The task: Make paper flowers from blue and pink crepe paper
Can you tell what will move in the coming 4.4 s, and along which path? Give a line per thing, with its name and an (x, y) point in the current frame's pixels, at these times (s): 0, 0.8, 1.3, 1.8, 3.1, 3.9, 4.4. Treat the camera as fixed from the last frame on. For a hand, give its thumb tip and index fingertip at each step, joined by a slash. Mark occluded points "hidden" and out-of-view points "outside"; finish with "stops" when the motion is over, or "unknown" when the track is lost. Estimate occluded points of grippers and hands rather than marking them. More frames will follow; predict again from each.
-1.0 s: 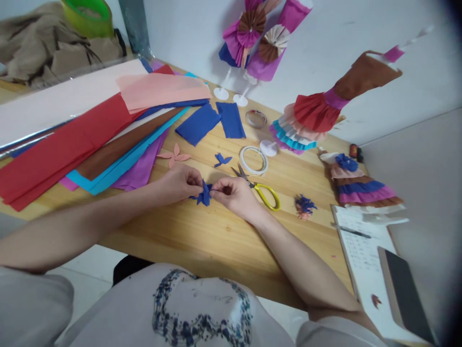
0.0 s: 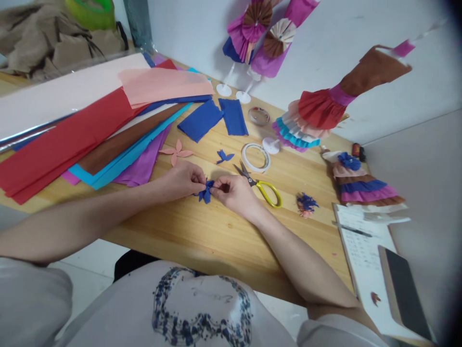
blue four-petal paper cutout: (209, 187) (208, 186) (207, 186) (208, 187) (212, 181) (204, 176) (201, 178)
left hand: (201, 189)/(204, 190) (200, 187)/(201, 191) (199, 185)/(198, 190) (198, 187)/(200, 190) (208, 184)/(202, 186) (205, 169)/(199, 172) (201, 173)/(198, 176)
right hand: (212, 190)/(215, 196) (213, 190)/(213, 195) (212, 190)/(213, 193) (212, 190)/(217, 194) (217, 188)/(219, 186) (208, 188)/(206, 193) (207, 189)/(202, 193)

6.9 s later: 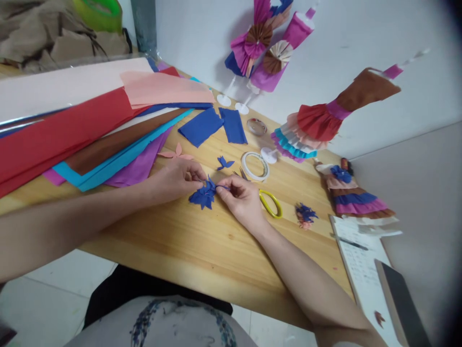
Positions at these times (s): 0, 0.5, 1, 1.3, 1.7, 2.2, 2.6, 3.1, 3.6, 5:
blue four-petal paper cutout: (212, 185) (210, 189) (209, 188) (208, 190) (206, 191) (206, 194) (207, 193) stops
left hand: (203, 184)/(205, 183) (209, 176)/(209, 183) (207, 175)/(203, 183) (207, 178)/(203, 185) (205, 180)/(200, 186) (204, 187)/(199, 190) (202, 193)/(200, 194) (200, 190)/(198, 195) (201, 189)/(196, 195) (203, 184)/(197, 190)
right hand: (218, 187)/(216, 190) (215, 190)/(214, 192) (215, 191)/(213, 191) (214, 193)/(212, 194) (213, 195)/(210, 196) (211, 198)/(211, 201) (211, 199)/(211, 202) (210, 198)/(207, 202) (209, 201)/(205, 199) (214, 195)/(211, 200)

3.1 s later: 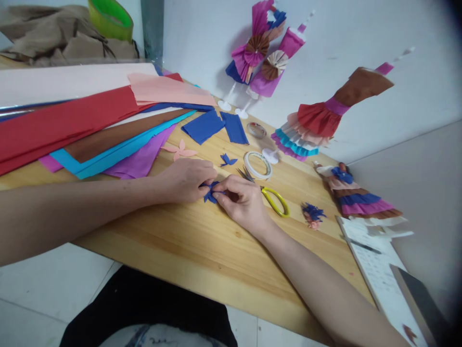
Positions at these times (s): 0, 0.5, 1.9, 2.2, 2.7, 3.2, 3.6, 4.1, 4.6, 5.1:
left hand: (204, 185)/(202, 189) (205, 183)/(199, 189) (207, 178)/(201, 185) (207, 175)/(203, 184) (207, 175)/(203, 184) (211, 183)/(214, 177) (208, 175)/(202, 186) (207, 179)/(206, 189) stops
right hand: (215, 192)/(212, 196) (214, 195)/(209, 194) (219, 189)/(216, 195) (220, 187)/(217, 192) (221, 187)/(216, 191) (221, 183)/(219, 189) (220, 183)/(219, 187) (222, 184)/(220, 189) (222, 183)/(222, 187) (218, 184)/(219, 188)

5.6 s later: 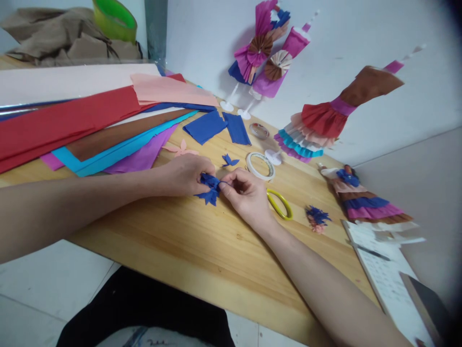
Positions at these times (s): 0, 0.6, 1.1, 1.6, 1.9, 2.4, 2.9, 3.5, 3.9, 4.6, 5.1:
blue four-petal paper cutout: (212, 181) (231, 173) (233, 218) stops
pink four-petal paper cutout: (181, 149) (181, 149) (178, 151) (180, 150) (211, 164) (221, 180) (219, 184) (220, 184) (213, 184) stops
left hand: (207, 186)/(202, 188) (183, 140)/(189, 145) (177, 146)/(174, 160) (184, 151)/(177, 162) (208, 164)/(200, 177) (219, 180)/(215, 194) (217, 190)/(211, 204) (215, 186)/(211, 194) (207, 184)/(199, 192) stops
right hand: (222, 183)/(223, 187) (238, 179)/(243, 185) (241, 189)/(246, 196) (238, 177)/(238, 180) (231, 175)/(234, 150) (223, 180)/(228, 186) (218, 188)/(224, 188) (222, 185)/(228, 192) (218, 186)/(225, 194) stops

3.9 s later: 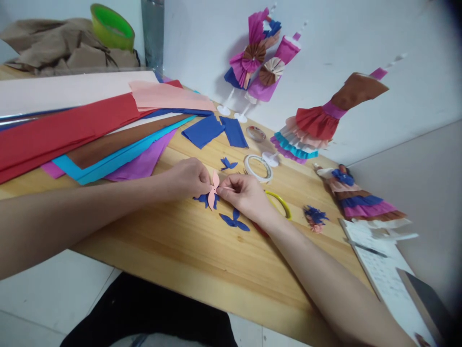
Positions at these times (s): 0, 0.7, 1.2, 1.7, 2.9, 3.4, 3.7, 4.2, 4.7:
pink four-petal paper cutout: (214, 188) (215, 190) (212, 191) (216, 189) (210, 178) (208, 167) (212, 174) (210, 178) (210, 178)
left hand: (207, 188)/(199, 196) (207, 189)/(197, 195) (206, 189)/(197, 195) (209, 187)/(197, 195) (206, 180)/(202, 183) (204, 170)/(199, 176) (207, 178)/(203, 184) (210, 184)/(207, 190) (210, 185)/(207, 190)
right hand: (218, 190)/(225, 197) (218, 192)/(224, 199) (217, 192)/(224, 199) (220, 189)/(229, 198) (224, 182)/(224, 186) (215, 191)/(214, 195) (211, 190)/(212, 197) (210, 190)/(213, 198) (215, 190)/(214, 199)

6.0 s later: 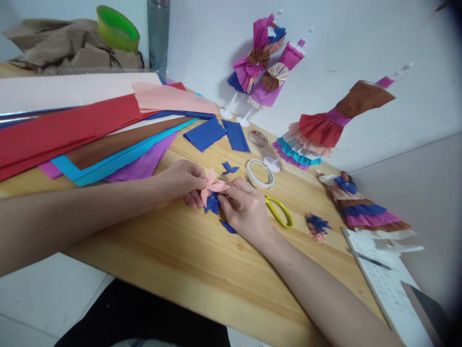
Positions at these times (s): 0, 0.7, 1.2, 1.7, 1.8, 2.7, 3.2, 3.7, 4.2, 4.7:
pink four-petal paper cutout: (210, 185) (211, 181) (213, 181) (213, 175) (216, 176) (231, 202) (229, 204) (228, 204) (225, 202) (216, 185)
left hand: (209, 189)/(206, 198) (206, 185)/(206, 194) (209, 184)/(209, 194) (211, 178)/(207, 188) (213, 179)/(208, 192) (227, 205)/(221, 212) (228, 210)/(223, 221) (227, 203)/(222, 214) (223, 207)/(217, 216) (216, 187)/(208, 197)
right hand: (221, 193)/(213, 196) (232, 191)/(224, 185) (259, 197)/(255, 198) (265, 197)/(261, 197) (266, 206)/(267, 205) (220, 212)/(229, 182) (233, 205)/(234, 207) (232, 205)/(234, 207) (225, 206)/(229, 205) (236, 195)/(235, 196)

